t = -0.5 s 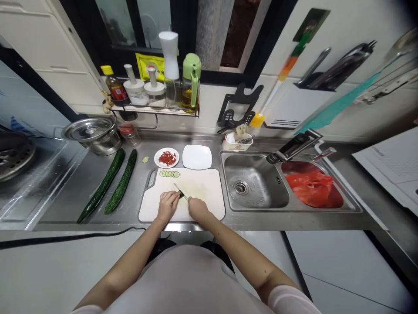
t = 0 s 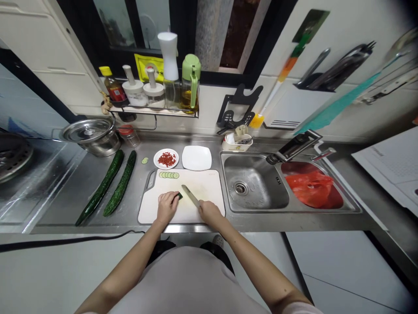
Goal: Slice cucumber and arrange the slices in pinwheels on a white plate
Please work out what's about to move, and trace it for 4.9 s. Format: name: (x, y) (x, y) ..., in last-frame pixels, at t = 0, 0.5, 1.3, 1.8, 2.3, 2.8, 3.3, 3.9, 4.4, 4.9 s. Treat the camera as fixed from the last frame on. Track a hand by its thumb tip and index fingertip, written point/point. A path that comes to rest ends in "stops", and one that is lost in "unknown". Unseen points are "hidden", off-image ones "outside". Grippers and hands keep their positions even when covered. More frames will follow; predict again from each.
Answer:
kitchen knife with black handle: (193, 198) (199, 196) (201, 197) (204, 195) (203, 195) (203, 194) (201, 191) (189, 192) (185, 196) (183, 196)
round cucumber slice: hidden (196, 191) (180, 180) (178, 176) stops
left hand: (177, 197)/(179, 193) (176, 185)/(178, 181) (178, 181)/(177, 181) (177, 175)/(177, 174) (176, 177)/(177, 175) (176, 176)/(177, 173) (173, 186)/(173, 187) (180, 198)/(181, 196) stops
right hand: (202, 206)/(200, 207) (206, 198)/(200, 191) (210, 201)/(204, 194) (213, 200)/(207, 193) (213, 200)/(207, 193) (212, 199)/(207, 193) (208, 197)/(206, 193) (196, 199)/(196, 202) (193, 205)/(193, 206) (195, 208)/(191, 207)

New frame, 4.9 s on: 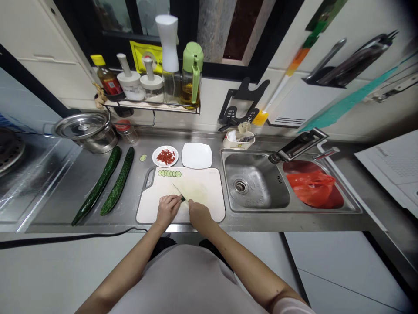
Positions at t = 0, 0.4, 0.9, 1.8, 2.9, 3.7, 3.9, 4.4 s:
right hand: (195, 209)/(190, 207) (196, 213)/(191, 210) (195, 214)/(192, 210) (195, 211)/(190, 207) (193, 209)/(190, 206) (189, 204)/(186, 202) (187, 202)/(184, 200) (194, 211)/(191, 208)

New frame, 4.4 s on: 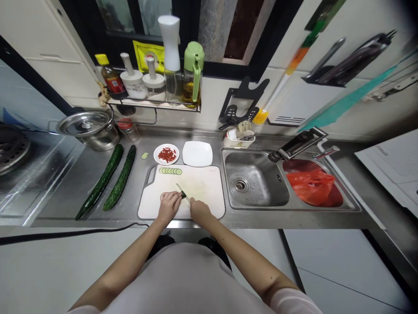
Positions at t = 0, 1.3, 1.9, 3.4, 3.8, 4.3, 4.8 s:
kitchen knife with black handle: (185, 194) (199, 194) (201, 193) (203, 189) stops
short cucumber piece: (182, 194) hidden (180, 199) (181, 196) (152, 176) (140, 170) (142, 171)
round cucumber slice: hidden (194, 190) (182, 175) stops
left hand: (180, 197)/(183, 195) (194, 189)/(193, 187) (179, 174)/(180, 174) (184, 199)/(183, 193) (158, 177)/(153, 172) (145, 169)/(139, 167) (147, 170)/(140, 168)
right hand: (195, 207)/(191, 204) (204, 197)/(200, 191) (210, 198)/(206, 192) (211, 195)/(207, 190) stops

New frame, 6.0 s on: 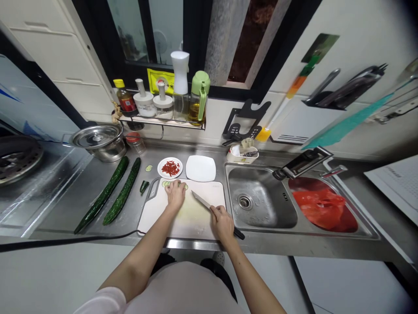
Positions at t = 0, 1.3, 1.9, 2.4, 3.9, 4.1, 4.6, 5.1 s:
kitchen knife with black handle: (206, 204) (198, 210) (193, 220) (192, 219) (190, 219) (190, 219) (188, 216) (195, 219)
round cucumber slice: (185, 187) (177, 208) stops
left hand: (184, 188)/(186, 185) (173, 203)/(178, 201) (175, 211)/(176, 206) (175, 210)/(176, 206) stops
right hand: (214, 212)/(211, 207) (207, 217)/(208, 220) (205, 227)/(202, 226) (206, 230)/(201, 227) (203, 229)/(198, 226) (203, 229)/(198, 227) (201, 226)/(196, 224) (206, 227)/(204, 227)

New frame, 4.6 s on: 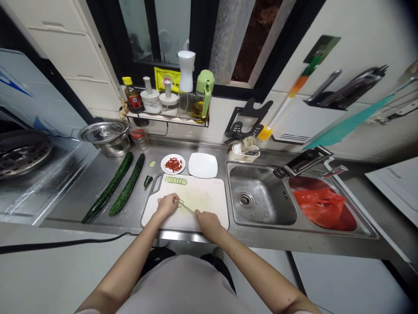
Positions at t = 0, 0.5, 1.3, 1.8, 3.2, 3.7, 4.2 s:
kitchen knife with black handle: (191, 209) (197, 213) (204, 206) (204, 205) (204, 202) (206, 203) (207, 205)
round cucumber slice: (184, 182) (184, 182) (184, 182) (184, 182) (184, 182) (184, 181) (183, 194)
round cucumber slice: (180, 203) (181, 203) (176, 193) (166, 186) hidden (165, 186) (165, 186)
left hand: (175, 203)/(179, 201) (178, 202)/(178, 201) (174, 192)/(174, 192) (163, 185)/(165, 185) (181, 181)/(181, 178) (183, 182)/(184, 180) (182, 190)/(185, 191)
right hand: (203, 219)/(198, 217) (208, 220)/(206, 220) (213, 215)/(211, 215) stops

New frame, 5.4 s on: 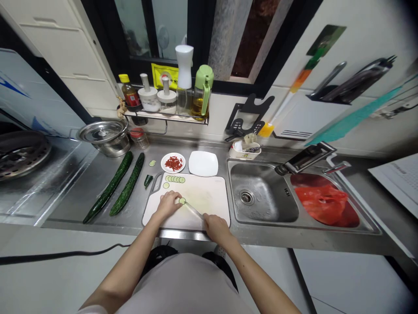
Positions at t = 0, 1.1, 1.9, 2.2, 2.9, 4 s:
right hand: (208, 222)/(206, 222) (206, 218)/(201, 217) (207, 220)/(202, 218) (209, 222)/(204, 219) (206, 220)/(201, 217) (205, 215)/(201, 214)

